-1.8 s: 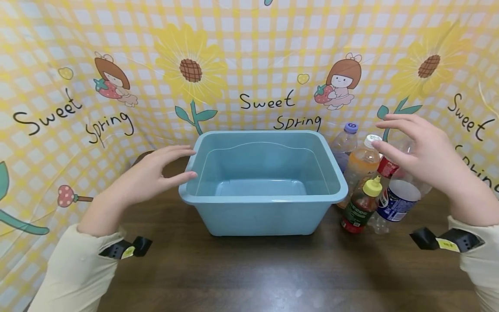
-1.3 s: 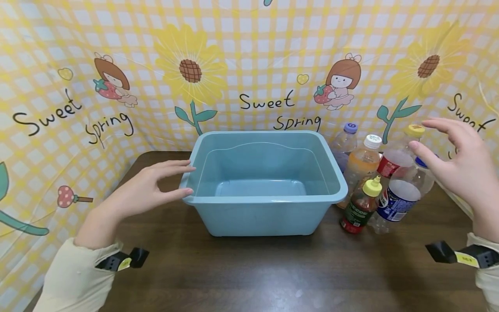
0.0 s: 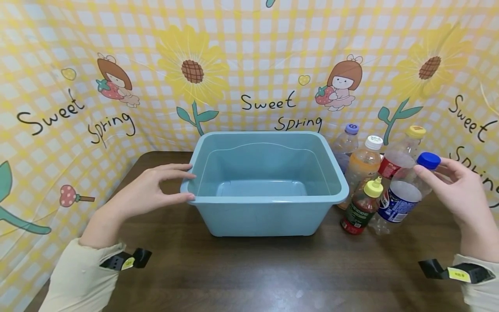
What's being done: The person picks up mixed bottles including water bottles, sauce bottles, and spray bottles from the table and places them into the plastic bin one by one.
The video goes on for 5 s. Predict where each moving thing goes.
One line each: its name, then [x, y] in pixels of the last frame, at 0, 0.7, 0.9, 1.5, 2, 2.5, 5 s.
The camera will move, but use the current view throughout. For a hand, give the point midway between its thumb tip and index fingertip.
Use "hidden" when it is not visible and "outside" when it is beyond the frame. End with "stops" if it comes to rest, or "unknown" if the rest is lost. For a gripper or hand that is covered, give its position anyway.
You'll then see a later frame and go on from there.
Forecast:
clear Pepsi bottle with blue cap and label: [402, 197] [404, 194] [407, 191] [409, 188] [411, 189] [414, 188] hidden
right hand: [409, 166] [415, 161] [419, 158] [422, 154] stops

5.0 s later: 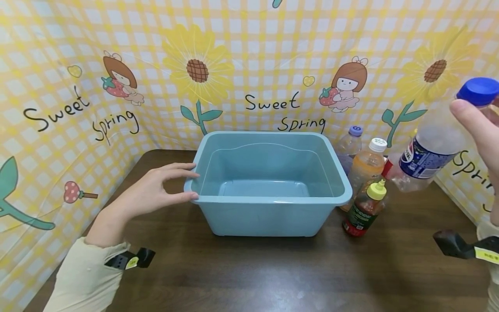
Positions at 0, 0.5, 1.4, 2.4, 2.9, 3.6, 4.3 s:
clear Pepsi bottle with blue cap and label: hidden [427, 132] hidden [315, 134] [297, 143] [279, 153] [267, 149]

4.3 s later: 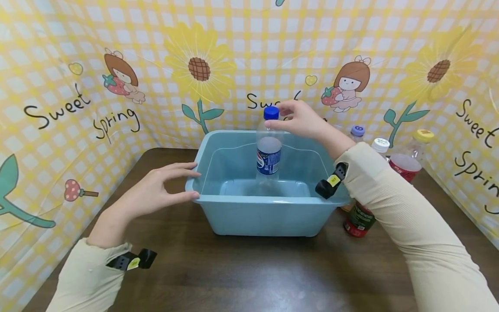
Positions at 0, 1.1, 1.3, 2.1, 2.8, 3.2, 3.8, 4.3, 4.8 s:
clear Pepsi bottle with blue cap and label: [269, 148] [251, 150] [248, 152] [234, 158] stops
right hand: [260, 121] [241, 123] [236, 124] [222, 130] [218, 132] [222, 128] [240, 119] [256, 117] [275, 114]

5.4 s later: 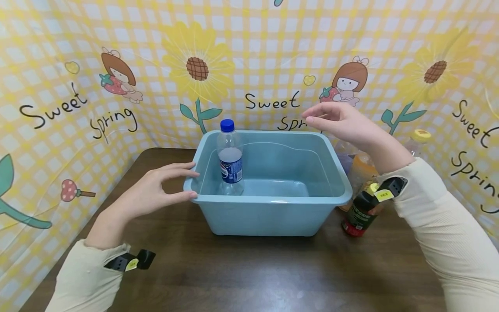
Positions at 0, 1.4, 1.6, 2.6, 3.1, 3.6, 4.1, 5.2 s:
sauce bottle with yellow nozzle cap and green label: [364, 210] [364, 210] [364, 210] [364, 210] [364, 209] [363, 209] [365, 206] [372, 191]
right hand: [296, 120] [357, 155] [360, 160] [362, 189] [362, 194] [360, 194] [362, 190] [370, 172]

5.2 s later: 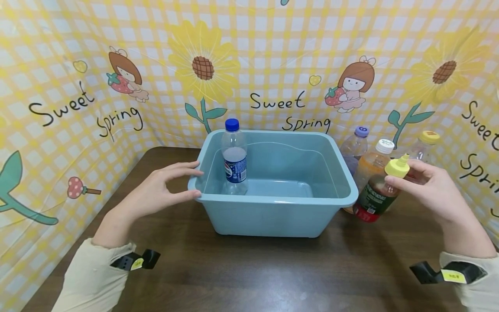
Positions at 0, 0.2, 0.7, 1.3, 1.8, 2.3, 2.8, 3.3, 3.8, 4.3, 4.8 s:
sauce bottle with yellow nozzle cap and green label: [380, 192] [381, 188] [384, 178] [389, 163] [379, 152] [368, 146] [357, 143] [345, 141] [330, 144] [317, 150] [308, 152]
right hand: [376, 173] [378, 168] [384, 153] [388, 135] [381, 121] [368, 117] [355, 114] [341, 114] [322, 118] [308, 125] [299, 132]

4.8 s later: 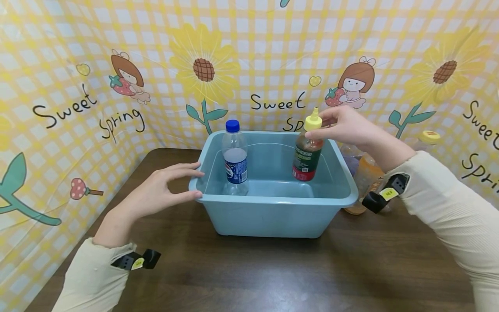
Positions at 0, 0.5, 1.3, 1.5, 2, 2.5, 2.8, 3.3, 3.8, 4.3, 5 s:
sauce bottle with yellow nozzle cap and green label: [308, 152] [302, 154] [295, 155] [293, 155] [288, 157] [283, 159] [280, 160] [275, 161] [271, 163] [266, 166] [265, 171]
right hand: [299, 132] [292, 136] [286, 137] [285, 138] [280, 141] [274, 142] [272, 144] [268, 148] [262, 149] [258, 152] [257, 157]

